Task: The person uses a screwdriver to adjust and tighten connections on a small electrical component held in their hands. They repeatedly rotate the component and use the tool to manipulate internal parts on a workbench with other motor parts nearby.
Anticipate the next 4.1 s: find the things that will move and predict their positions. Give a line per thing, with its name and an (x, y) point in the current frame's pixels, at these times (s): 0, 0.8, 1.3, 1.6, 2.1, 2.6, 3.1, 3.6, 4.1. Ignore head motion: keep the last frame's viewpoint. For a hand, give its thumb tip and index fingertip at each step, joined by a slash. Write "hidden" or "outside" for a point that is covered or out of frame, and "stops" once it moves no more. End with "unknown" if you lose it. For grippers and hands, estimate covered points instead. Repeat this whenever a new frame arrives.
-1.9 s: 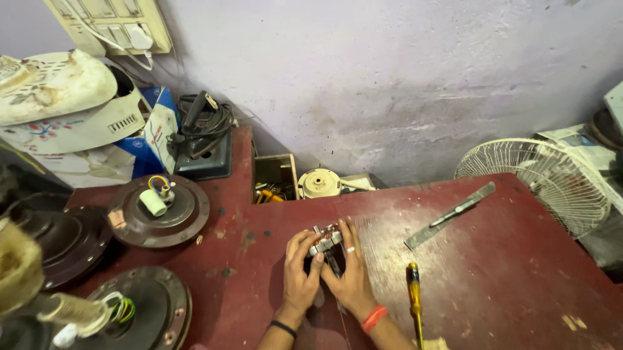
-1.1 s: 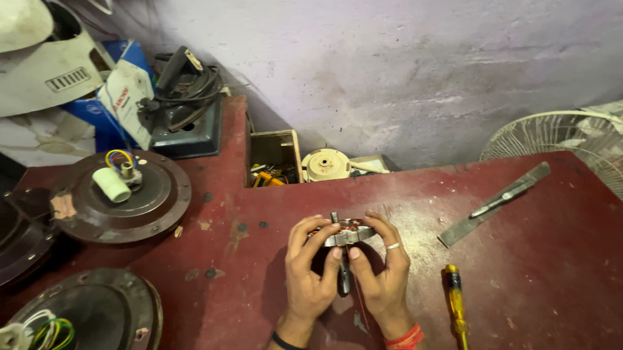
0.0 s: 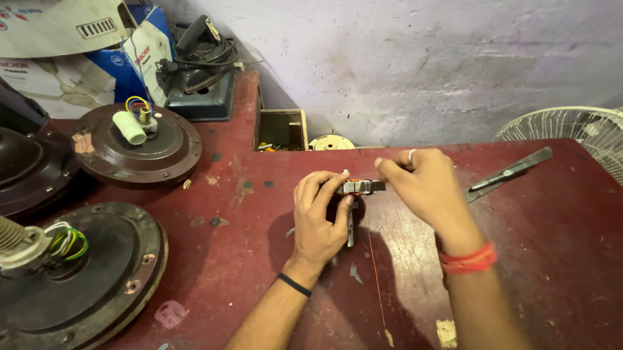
left hand: (351, 197)/(346, 174) (359, 209)/(362, 196) (363, 205)/(362, 196) (356, 198)/(354, 193) (347, 193)/(342, 183) (341, 193)/(342, 176) (348, 196)/(341, 173) (348, 193)/(343, 171) (350, 192)/(347, 174)
right hand: (385, 164)/(395, 180) (395, 288)/(367, 260) (380, 213)/(377, 200) (366, 179)/(369, 175) (345, 168)/(348, 165) (347, 166)/(349, 167) (361, 197)/(369, 200) (365, 204)/(370, 204) (365, 228)/(366, 225)

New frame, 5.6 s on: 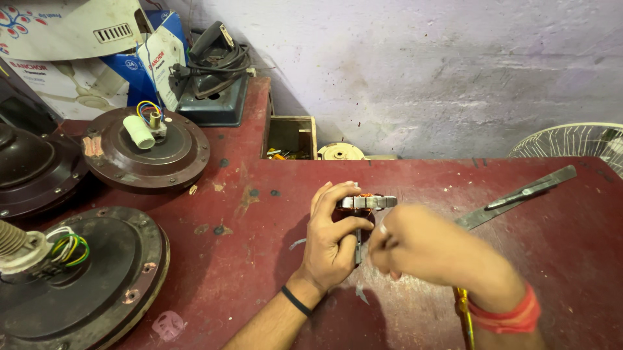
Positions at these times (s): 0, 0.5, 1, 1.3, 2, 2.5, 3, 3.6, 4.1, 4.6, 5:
left hand: (348, 233)/(367, 225) (352, 215)/(352, 209) (354, 209)/(352, 199) (352, 211)/(356, 192) (352, 218)/(357, 194) (352, 216)/(357, 190) (356, 215)/(354, 186) (351, 215)/(351, 188) (359, 211)/(355, 188) (357, 212)/(354, 193) (360, 214)/(355, 195)
right hand: (375, 255)/(376, 260) (361, 194)/(363, 187) (367, 185)/(370, 187) (366, 181)/(368, 186) (368, 179)/(372, 184) (374, 228)/(378, 236) (365, 216)/(382, 231) (361, 218)/(375, 230) (366, 237)/(380, 244) (355, 280)/(367, 276) (362, 224)/(370, 239)

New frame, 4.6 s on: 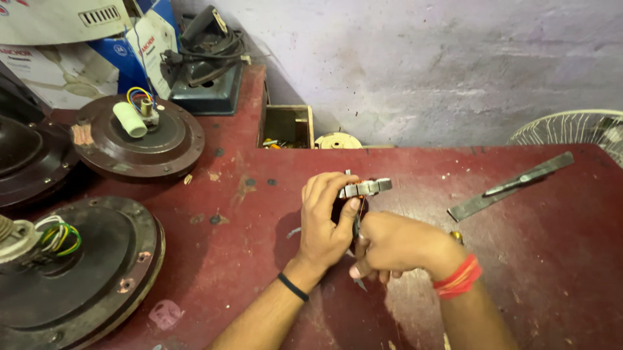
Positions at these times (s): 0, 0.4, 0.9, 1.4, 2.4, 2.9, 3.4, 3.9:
left hand: (358, 199)/(354, 180) (361, 200)/(356, 182) (368, 201)/(359, 182) (363, 211)/(358, 181) (358, 212)/(357, 181) (356, 210)/(356, 180) (353, 208)/(354, 179) (344, 209)/(352, 175)
right hand: (356, 267)/(367, 263) (363, 212)/(370, 227) (360, 271)/(366, 279) (369, 276)/(372, 271) (374, 275)/(366, 266) (380, 275)/(370, 252) (403, 208)/(403, 198) (350, 212)/(374, 232)

